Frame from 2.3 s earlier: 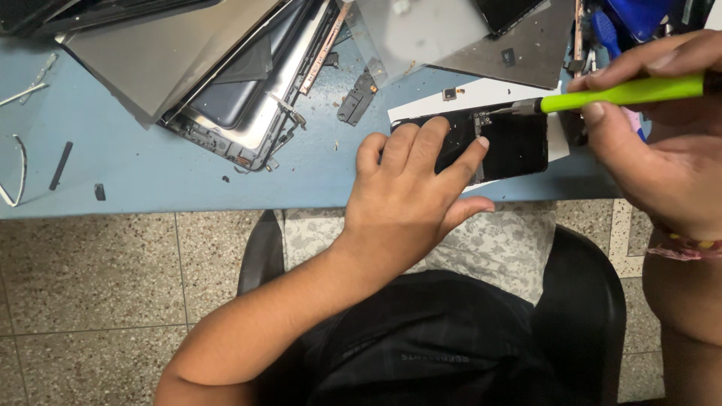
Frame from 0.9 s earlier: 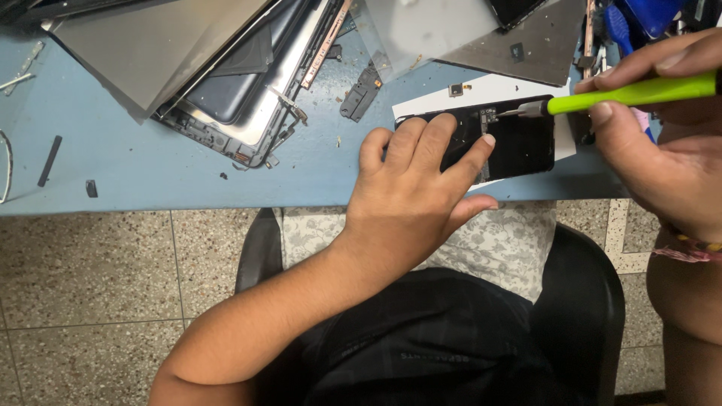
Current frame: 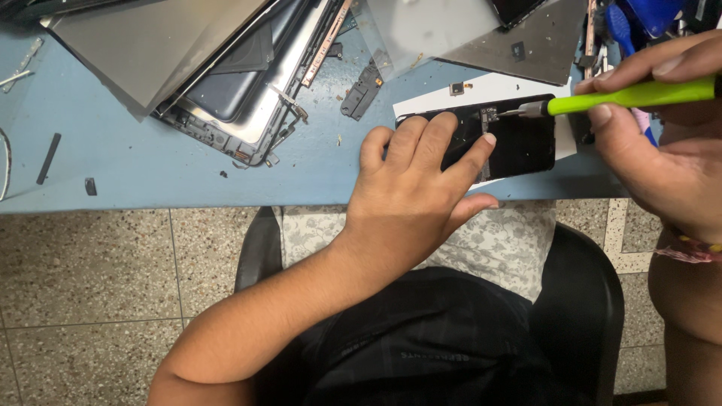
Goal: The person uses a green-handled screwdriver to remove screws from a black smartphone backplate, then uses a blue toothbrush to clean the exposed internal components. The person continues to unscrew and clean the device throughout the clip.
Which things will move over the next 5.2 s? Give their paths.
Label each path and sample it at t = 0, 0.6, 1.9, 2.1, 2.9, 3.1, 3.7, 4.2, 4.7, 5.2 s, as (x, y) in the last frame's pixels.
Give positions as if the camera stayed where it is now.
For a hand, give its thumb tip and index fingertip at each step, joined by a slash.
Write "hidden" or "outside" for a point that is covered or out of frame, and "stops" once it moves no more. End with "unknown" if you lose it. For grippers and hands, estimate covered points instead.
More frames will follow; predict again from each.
green-handled screwdriver: (620, 97) (618, 112) (616, 155) (612, 156) (610, 157) (610, 155) (645, 136) (685, 130) (670, 114) (626, 107)
L-shaped phone circuit board: (484, 167) (479, 168) (470, 161) (472, 159) (472, 160) (471, 159) (457, 181) (457, 181) (457, 181) (463, 176)
left hand: (494, 206)/(485, 139) (490, 208)/(481, 140) (482, 181)/(472, 154) (479, 177)/(473, 158) (477, 175)/(472, 160) (476, 175)/(471, 153) (485, 282)/(496, 272) (473, 152)/(488, 138) (495, 264)/(521, 261) (500, 218)/(486, 158)
right hand: (595, 109)/(637, 64) (602, 124)/(648, 84) (610, 163)/(659, 129) (602, 164)/(660, 135) (596, 168)/(649, 134) (596, 165)/(650, 129) (639, 141)/(697, 98) (684, 135)/outside (662, 126)/outside (601, 123)/(662, 83)

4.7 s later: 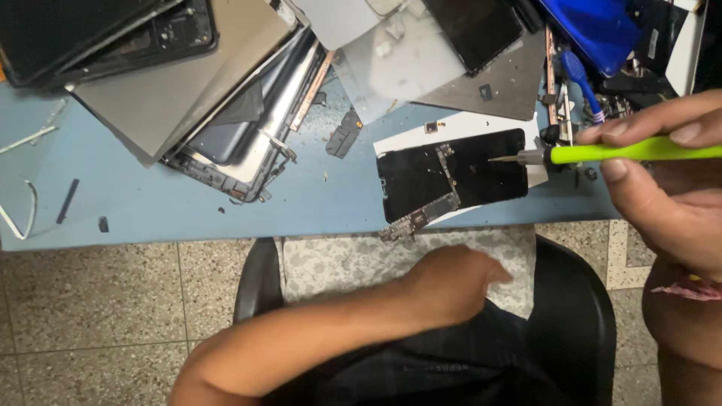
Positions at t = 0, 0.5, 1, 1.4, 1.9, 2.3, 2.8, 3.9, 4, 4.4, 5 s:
green-handled screwdriver: (618, 151) (574, 148) (557, 147) (554, 145) (551, 148) (528, 148) (542, 156) (554, 183) (561, 183) (573, 183) (566, 185)
L-shaped phone circuit board: (441, 205) (447, 199) (451, 199) stops
left hand: (480, 282)/(506, 278) (476, 243)/(460, 189) (468, 232)/(454, 189) (466, 230)/(453, 189) (467, 230)/(453, 188) (465, 230)/(452, 189) (457, 219)/(452, 183) (457, 228)/(446, 213) (454, 227)/(445, 212) (449, 216)/(435, 196) (445, 216)/(439, 201)
right hand: (615, 160)/(662, 125) (557, 160)/(599, 131) (544, 158)/(578, 125) (542, 157)/(581, 124) (539, 158)/(577, 126) (523, 161)/(539, 135) (543, 176)/(556, 176) (552, 205)/(573, 199) (559, 201)/(581, 177) (566, 193)/(595, 156) (564, 192)/(597, 159)

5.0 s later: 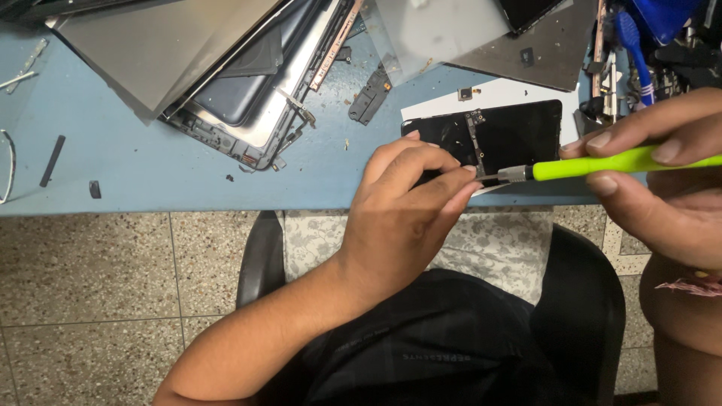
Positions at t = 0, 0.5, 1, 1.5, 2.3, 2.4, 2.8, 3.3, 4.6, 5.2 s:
green-handled screwdriver: (607, 164) (606, 166) (602, 164) (589, 135) (580, 126) (575, 125) (532, 130) (557, 128) (553, 125) (562, 120)
right hand: (601, 171)/(648, 134) (597, 175)/(640, 143) (591, 175)/(637, 147) (576, 150)/(610, 126) (568, 140)/(605, 117) (563, 138)/(599, 111) (543, 157)/(556, 150) (528, 155)/(531, 125) (532, 158)/(540, 115) (540, 149)/(558, 117)

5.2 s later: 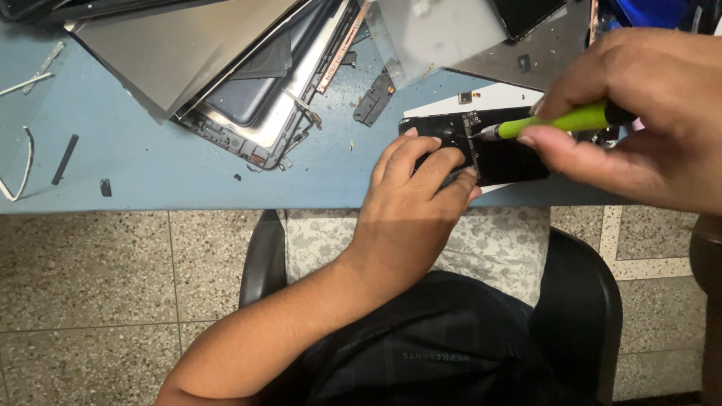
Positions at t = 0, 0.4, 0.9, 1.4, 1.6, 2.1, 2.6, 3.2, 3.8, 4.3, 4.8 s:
green-handled screwdriver: (560, 122) (595, 139) (585, 190) (581, 181) (581, 182) (582, 180) (586, 177) (575, 166) (578, 188) (590, 171) (554, 150)
left hand: (475, 196)/(471, 171) (476, 201)/(468, 181) (470, 207)/(464, 187) (466, 201)/(466, 182) (466, 201)/(465, 184) (470, 210)/(467, 181) (454, 208)/(450, 189) (455, 203)/(451, 187) (461, 199)/(448, 180) (449, 180)/(443, 163) (437, 171)/(439, 140)
right hand: (539, 150)/(556, 118) (576, 167)/(591, 157) (569, 202)/(598, 188) (563, 200)/(593, 171) (562, 200)/(592, 173) (560, 200)/(580, 183) (568, 188)/(596, 158) (563, 181)/(596, 153) (562, 211)/(564, 202) (576, 177)/(595, 160) (562, 159)/(595, 139)

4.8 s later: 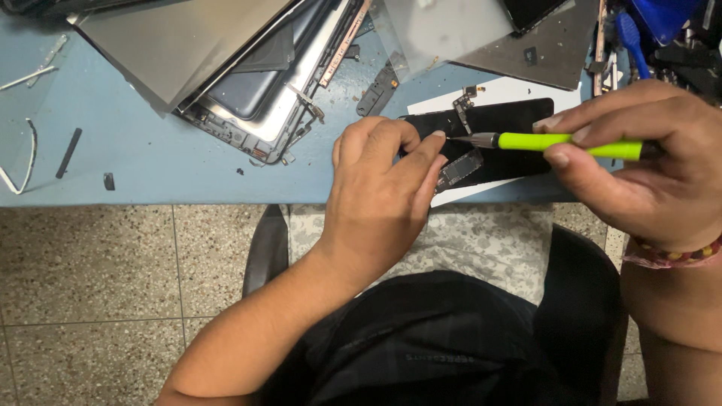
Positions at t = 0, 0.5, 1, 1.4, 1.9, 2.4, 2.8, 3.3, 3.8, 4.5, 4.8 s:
green-handled screwdriver: (560, 144) (558, 149) (596, 127) (564, 152) (530, 185) (534, 169) (572, 173) (588, 178) (581, 182) (576, 182) (575, 181)
left hand: (441, 165)/(443, 134) (444, 162)/(441, 139) (437, 160)/(440, 135) (386, 136)/(400, 108) (379, 131)/(390, 105) (401, 140)/(413, 124) (451, 183)/(459, 157) (461, 185)/(460, 170) stops
right hand: (568, 154)/(602, 133) (570, 151)/(601, 130) (617, 130)/(647, 125) (588, 151)/(625, 130) (555, 184)/(589, 163) (558, 168)/(591, 147) (600, 174)/(633, 153) (617, 181)/(651, 158) (606, 185)/(645, 165) (601, 186)/(638, 166) (598, 185)/(634, 165)

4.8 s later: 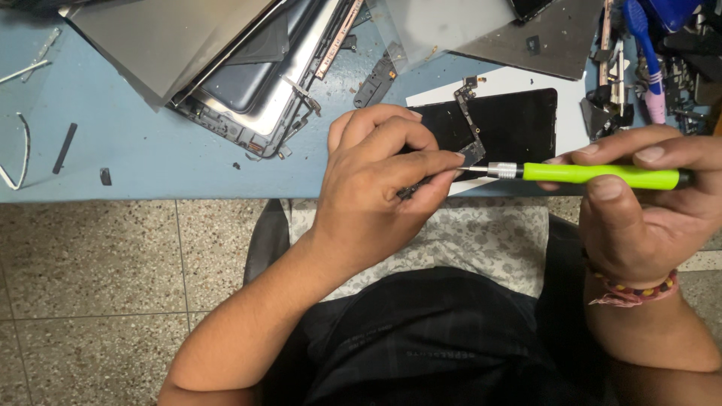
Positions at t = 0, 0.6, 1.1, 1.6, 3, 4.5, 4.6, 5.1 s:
green-handled screwdriver: (580, 174) (577, 172) (615, 170) (603, 174) (578, 173) (567, 169) (565, 168) (532, 169)
L-shaped phone circuit board: (468, 155) (468, 154) (467, 159) (482, 157) (490, 162) stops
left hand: (456, 178)/(457, 163) (452, 175)/(457, 160) (443, 198)/(445, 173) (454, 199)/(448, 179) (444, 209)/(443, 185) stops
right hand: (604, 178)/(642, 156) (603, 177)/(636, 157) (640, 174)/(679, 154) (617, 178)/(657, 164) (579, 184)/(614, 159) (561, 181)/(587, 181) (559, 183)/(580, 185) (548, 200)/(552, 192)

